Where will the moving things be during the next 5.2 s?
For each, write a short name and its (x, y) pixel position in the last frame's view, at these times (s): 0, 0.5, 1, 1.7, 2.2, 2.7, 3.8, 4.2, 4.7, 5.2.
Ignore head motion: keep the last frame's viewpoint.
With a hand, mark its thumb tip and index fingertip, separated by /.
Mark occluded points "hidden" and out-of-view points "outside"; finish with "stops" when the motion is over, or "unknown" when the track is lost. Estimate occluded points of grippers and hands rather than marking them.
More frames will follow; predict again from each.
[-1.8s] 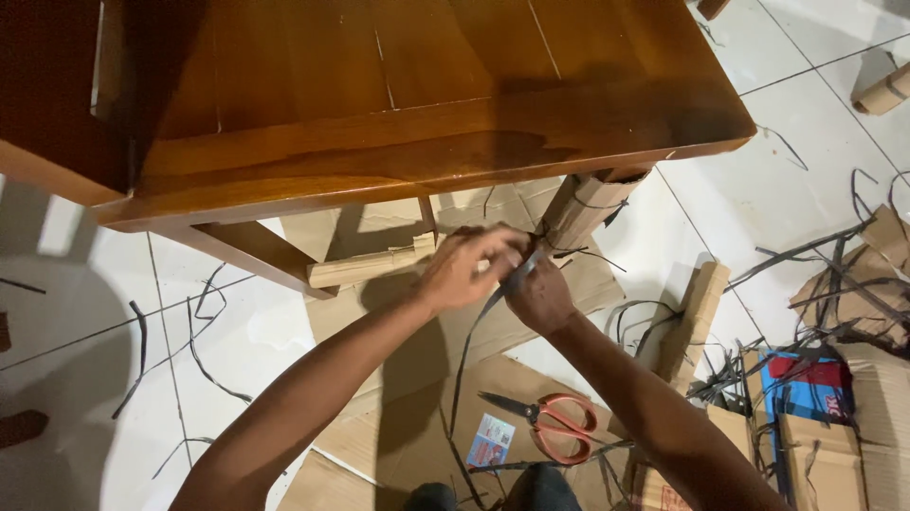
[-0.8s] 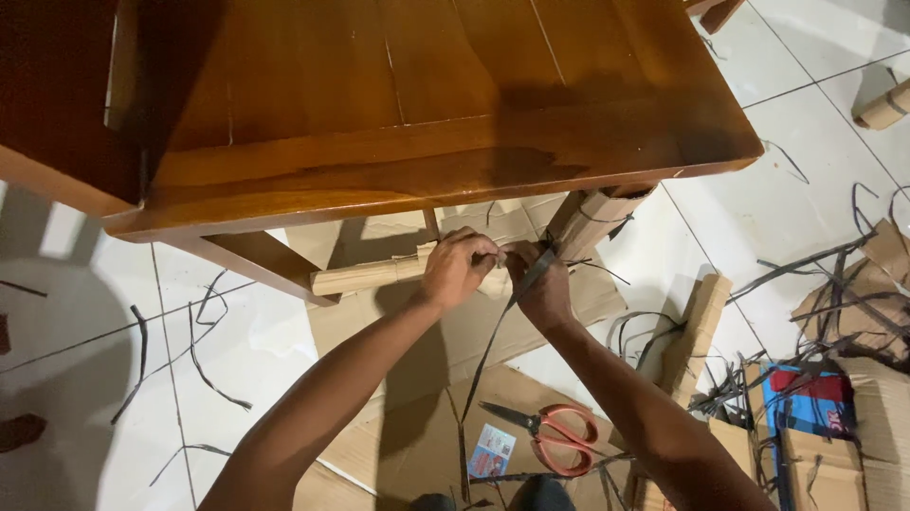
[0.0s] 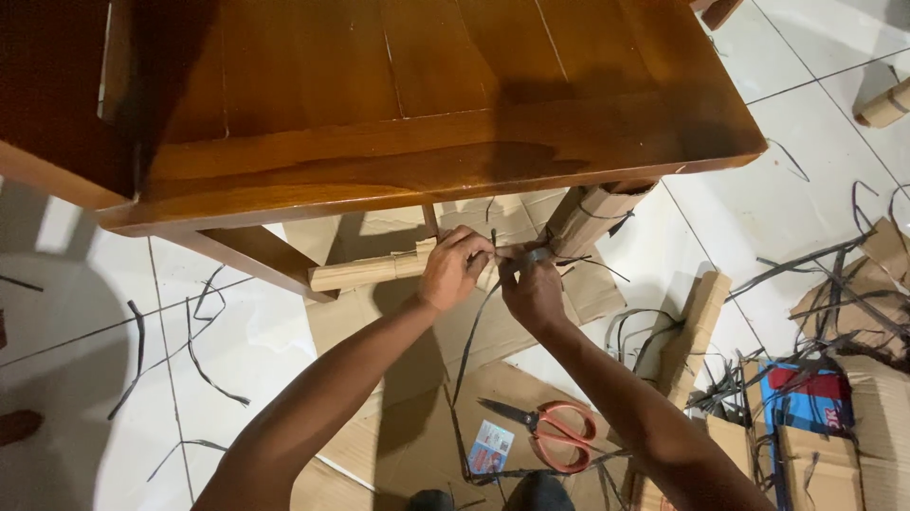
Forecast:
long black plastic string: (461, 372) (463, 373) (461, 370) (460, 371) (458, 372) (458, 368) (447, 388) (470, 374) (435, 381) (435, 382)
left hand: (488, 253)/(493, 250) (485, 256)/(486, 253) (487, 255)/(489, 254) (486, 259)/(488, 256) (488, 255)/(485, 252) (489, 253)/(488, 248) (501, 293)/(499, 283) (495, 310)/(492, 317) (475, 322)/(481, 312) (513, 290)/(511, 289)
right hand: (499, 254)/(503, 262) (496, 255)/(501, 255) (509, 258)/(511, 264) (509, 260)/(509, 265) (509, 274)/(511, 278) (508, 286)/(507, 287) (510, 340)/(505, 335) (539, 370)/(532, 352) (548, 427)/(532, 396) (534, 431)/(535, 405)

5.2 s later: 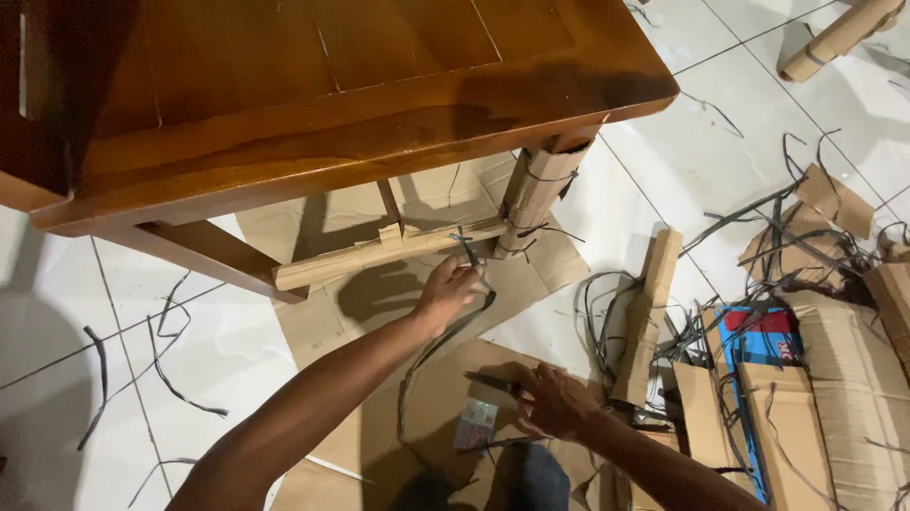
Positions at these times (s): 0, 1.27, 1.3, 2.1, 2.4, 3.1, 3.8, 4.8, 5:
red-handled scissors: (523, 395) (499, 297) (498, 297) (503, 296) (500, 296) (500, 294) (502, 333) (494, 370) (494, 370)
long black plastic string: (415, 365) (396, 384) (396, 384) (396, 384) (395, 385) (395, 384) (394, 384) (428, 327) (423, 407)
left hand: (480, 266)/(479, 266) (450, 267)/(454, 274) (450, 267)/(453, 274) (446, 266)/(453, 271) (447, 265)/(452, 271) (444, 264)/(450, 269) (422, 287)/(427, 285) (374, 287)/(375, 263) (339, 259)/(343, 229)
right hand: (517, 401)/(515, 376) (505, 307)/(491, 292) (505, 306)/(492, 292) (509, 304)/(496, 297) (510, 302)/(495, 295) (507, 305)/(494, 294) (503, 339)/(493, 323) (436, 330)/(445, 344) (449, 347)/(451, 356)

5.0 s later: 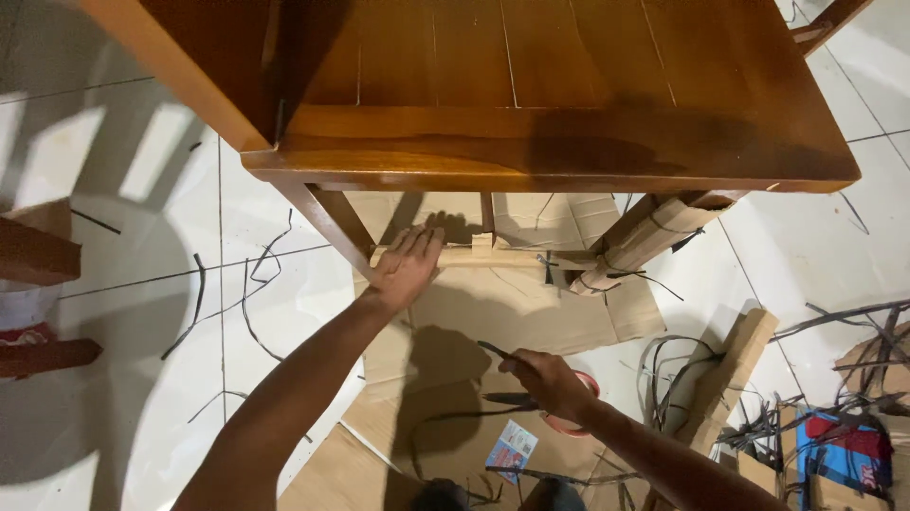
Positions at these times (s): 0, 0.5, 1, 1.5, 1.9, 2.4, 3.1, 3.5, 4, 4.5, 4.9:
long black plastic string: (469, 414) (474, 415) (479, 413) (466, 387) (403, 361) (395, 358) (427, 375) (429, 280) (423, 282) (429, 268) (424, 269)
left hand: (426, 252)/(438, 225) (440, 268)/(431, 242) (445, 257)/(426, 251) (439, 271)/(437, 248) (421, 245)/(425, 234) (427, 241)/(422, 249) (412, 265)/(421, 275) (419, 297)/(432, 304) (421, 302)/(425, 322) (393, 293)/(412, 297) (408, 299)/(419, 295)
right hand: (509, 365)/(508, 374) (503, 365)/(498, 371) (515, 351)/(509, 351) (489, 305)/(482, 309) (433, 281)/(435, 274) (430, 272)/(431, 270) (434, 290)/(422, 279) (427, 321)/(412, 316) (432, 281)/(432, 279) stops

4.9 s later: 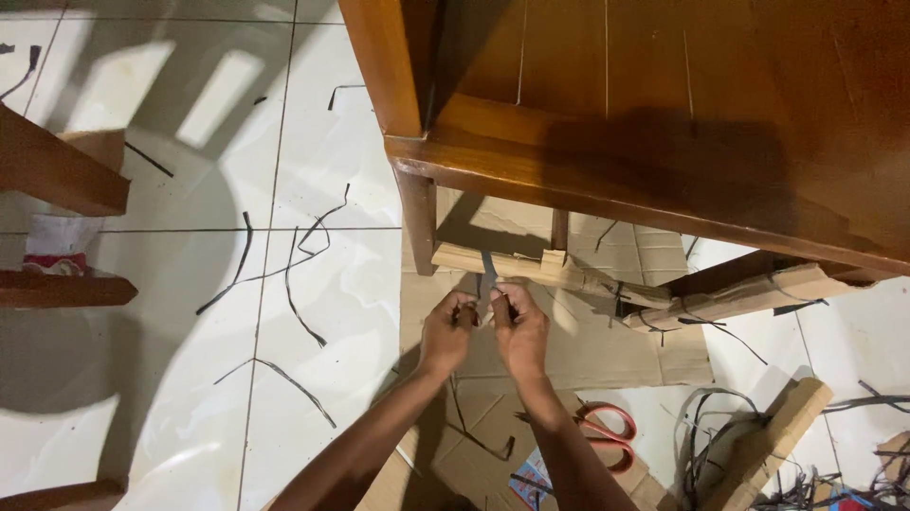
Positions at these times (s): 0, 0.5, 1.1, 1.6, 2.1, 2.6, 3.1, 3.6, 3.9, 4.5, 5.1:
left hand: (466, 306)/(477, 304) (471, 310)/(479, 307) (484, 290)/(476, 299) (473, 286)/(476, 297) (472, 294)/(473, 303) stops
right hand: (498, 294)/(496, 289) (495, 297)/(488, 288) (493, 311)/(479, 303) (487, 322)/(483, 314) (477, 294)/(487, 297) (484, 287)/(494, 286) (470, 287)/(488, 282) (474, 288)/(484, 283) (481, 290)/(483, 285) (472, 296)/(486, 282) (483, 287)/(485, 289)

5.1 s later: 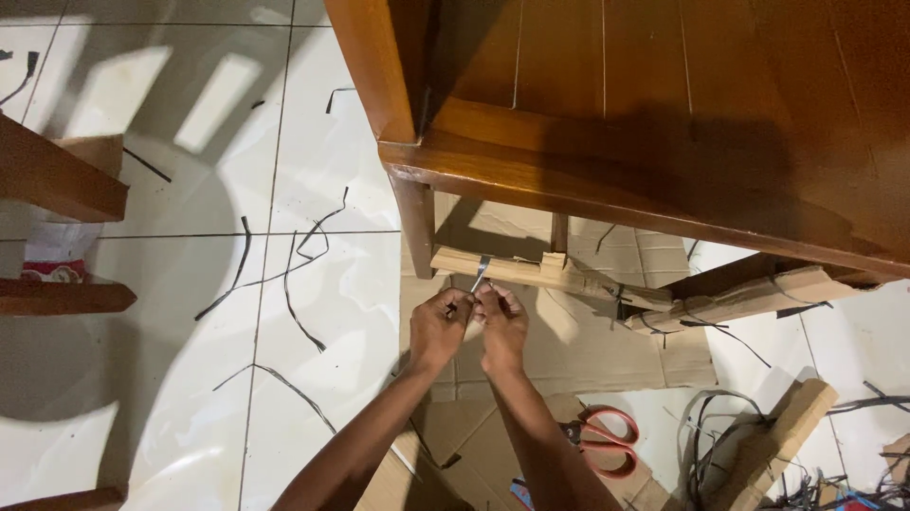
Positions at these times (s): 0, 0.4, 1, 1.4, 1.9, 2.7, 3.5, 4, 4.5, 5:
left hand: (468, 297)/(475, 302) (461, 282)/(466, 290) (490, 241)/(483, 255) (501, 246)/(484, 250) (509, 218)/(511, 224) (503, 209)/(496, 226) (506, 211)/(499, 230) (496, 211)/(493, 220) (496, 222)/(493, 237) (478, 265)/(489, 244)
right hand: (483, 288)/(484, 290) (504, 291)/(502, 294) (492, 308)/(490, 312) (489, 310)/(492, 298) (496, 308)/(487, 285) (495, 310)/(486, 308) (494, 284)/(483, 305) (491, 289)/(486, 311) (492, 290)/(484, 306) (516, 298)/(508, 281)

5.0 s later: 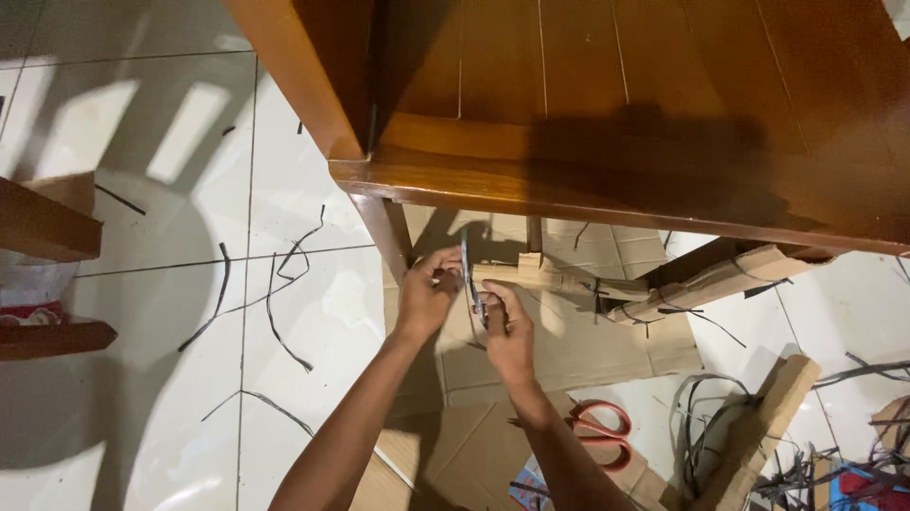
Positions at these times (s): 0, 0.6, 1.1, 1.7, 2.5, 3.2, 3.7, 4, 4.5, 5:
long black plastic string: (468, 281) (474, 280) (476, 263) (510, 268) (474, 266) (475, 275) (477, 264) (479, 261) (474, 268) (467, 267)
left hand: (454, 272)/(463, 251) (466, 267)/(470, 259) (469, 264)/(470, 259) (467, 263)/(471, 262) (475, 261)/(468, 255) (470, 264)/(469, 259) (471, 263)/(472, 259) (470, 264)/(473, 258) (466, 267)/(467, 261) (455, 273)/(462, 268)
right hand: (495, 301)/(486, 285) (501, 268)/(498, 281) (584, 220)/(573, 212) (508, 341)/(502, 340) (509, 245)/(518, 229) (471, 309)/(484, 287) (473, 290)/(478, 284) (475, 275)/(478, 278) (479, 267)/(484, 268) (471, 266)/(473, 266)

